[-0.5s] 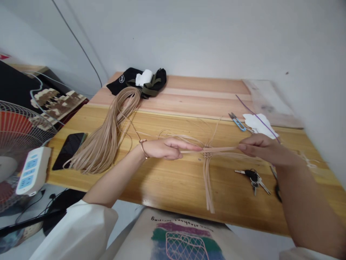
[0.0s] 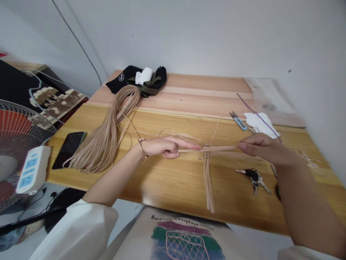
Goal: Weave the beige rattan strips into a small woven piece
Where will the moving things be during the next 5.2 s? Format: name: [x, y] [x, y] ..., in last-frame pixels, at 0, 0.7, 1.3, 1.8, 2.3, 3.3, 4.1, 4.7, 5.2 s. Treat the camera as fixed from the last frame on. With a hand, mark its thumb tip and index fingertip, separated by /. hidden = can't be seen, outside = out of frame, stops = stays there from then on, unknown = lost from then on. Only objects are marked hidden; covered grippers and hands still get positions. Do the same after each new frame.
short beige rattan strip: [222, 148] [221, 148] [221, 149] [221, 149] [221, 149] [212, 122] [236, 151] [225, 152] [229, 151]
long beige rattan strand: [134, 129] [134, 128] [134, 128] [134, 129] [134, 129] [135, 129] [140, 135] [136, 138] [138, 138]
right hand: [237, 145]/[258, 152] [238, 146]/[258, 153] [237, 146]/[258, 153] [236, 146]/[257, 153] [236, 147]/[254, 154] [213, 121]/[216, 130] [191, 153]/[189, 156] [183, 147]/[188, 152] [189, 148]/[189, 151]

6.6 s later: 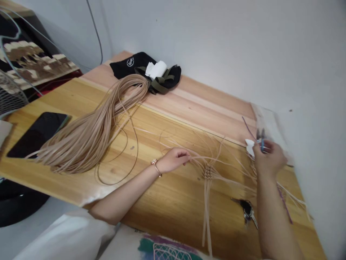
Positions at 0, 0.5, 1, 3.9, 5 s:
blue thread snips: [262, 142] [213, 190] [200, 181] [240, 144] [241, 143]
long beige rattan strand: [137, 147] [137, 149] [136, 150] [141, 153] [141, 153]
left hand: [192, 158]/[190, 164] [193, 158]/[192, 163] [195, 159]/[194, 166] [89, 91]/[84, 87] [192, 155]/[191, 154]
right hand: [255, 144]/[260, 142] [212, 185]/[206, 182] [201, 177]/[194, 175] [237, 145]/[239, 147] [242, 149]/[240, 148]

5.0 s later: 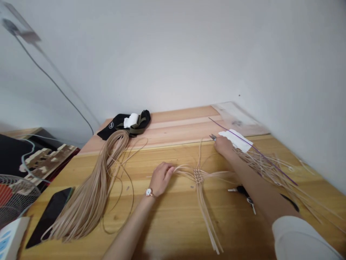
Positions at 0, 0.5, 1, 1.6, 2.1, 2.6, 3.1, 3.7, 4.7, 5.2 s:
short beige rattan strip: hidden [210, 165] [215, 191] [217, 200] [200, 199] [204, 196] [199, 195] [186, 185] [195, 200] [201, 191]
left hand: [173, 168]/[175, 168] [170, 175]/[172, 173] [167, 189]/[169, 179] [160, 185]/[162, 186] [172, 186]/[173, 187] [148, 180]/[141, 164] [166, 192]/[173, 189] [186, 190]/[188, 193] [167, 174]/[171, 170] [193, 152]/[195, 155]
right hand: [217, 142]/[217, 142] [214, 164]/[206, 162] [189, 186]/[178, 185] [188, 191]/[184, 191] [182, 194]/[182, 201] [188, 189]/[186, 190] [193, 194]/[187, 185] [191, 189]/[183, 186] [215, 142]/[218, 143] [216, 138]/[217, 137]

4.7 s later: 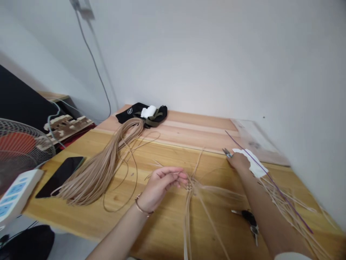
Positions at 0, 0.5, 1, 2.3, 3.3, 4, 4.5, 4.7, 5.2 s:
blue thread snips: [228, 154] [237, 157] [258, 199] [263, 201] [277, 208] [297, 217] [274, 205] [273, 204] [283, 209]
short beige rattan strip: [205, 209] [214, 202] [244, 221] [235, 230] [250, 257] [258, 246] [248, 237] [248, 238] [256, 243]
left hand: [181, 174]/[184, 172] [215, 161]/[214, 165] [255, 179]/[250, 186] [248, 185]/[243, 194] [265, 189]/[257, 196] [285, 200]/[282, 204] [264, 192]/[265, 197] [264, 190]/[265, 196] [266, 189]/[266, 194]
right hand: [227, 157]/[230, 159] [234, 153]/[234, 153] [260, 196]/[245, 188] [266, 203]/[250, 204] [281, 209]/[260, 204] [301, 215]/[281, 211] [274, 198]/[265, 202] [273, 196]/[267, 201] [287, 202]/[274, 205]

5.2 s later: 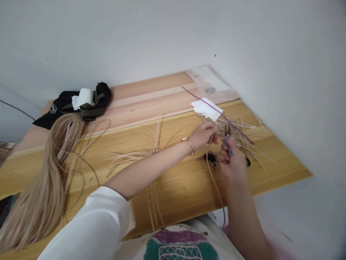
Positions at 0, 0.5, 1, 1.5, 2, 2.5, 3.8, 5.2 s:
blue thread snips: [228, 142] [241, 160] [228, 159] [229, 159] [226, 160] [225, 160] [231, 142] [212, 142]
short beige rattan strip: [212, 177] [194, 190] [194, 193] [194, 195] [194, 195] [194, 195] [205, 190] [157, 153]
left hand: [216, 131]/[215, 135] [209, 143]/[206, 150] [209, 149]/[204, 157] [209, 152]/[205, 158] [210, 153]/[205, 160] [209, 155]/[205, 160] [199, 123]/[199, 127] [136, 153]/[144, 155]
right hand: [230, 134]/[223, 141] [241, 156]/[233, 156] [237, 165]/[231, 162] [238, 167]/[230, 164] [235, 168]/[228, 165] [232, 167]/[226, 165] [225, 142]/[227, 142] [165, 154]/[163, 154]

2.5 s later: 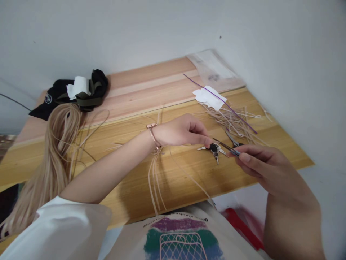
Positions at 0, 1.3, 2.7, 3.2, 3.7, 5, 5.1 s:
blue thread snips: [229, 149] [234, 132] [215, 131] stops
short beige rattan strip: [197, 183] [207, 179] [158, 141] [172, 138] [164, 157] [117, 189] [116, 191]
left hand: [213, 143]/[208, 149] [203, 111]/[202, 115] [136, 141]/[145, 143] [145, 154]/[151, 151] [153, 147]/[158, 146] [107, 146]/[111, 153] [106, 148]/[111, 156]
right hand: [237, 156]/[230, 154] [229, 131]/[230, 132] [167, 143]/[165, 143] [176, 139]/[179, 138] [154, 152]/[161, 155] [129, 227]/[124, 225] [126, 236]/[123, 232]

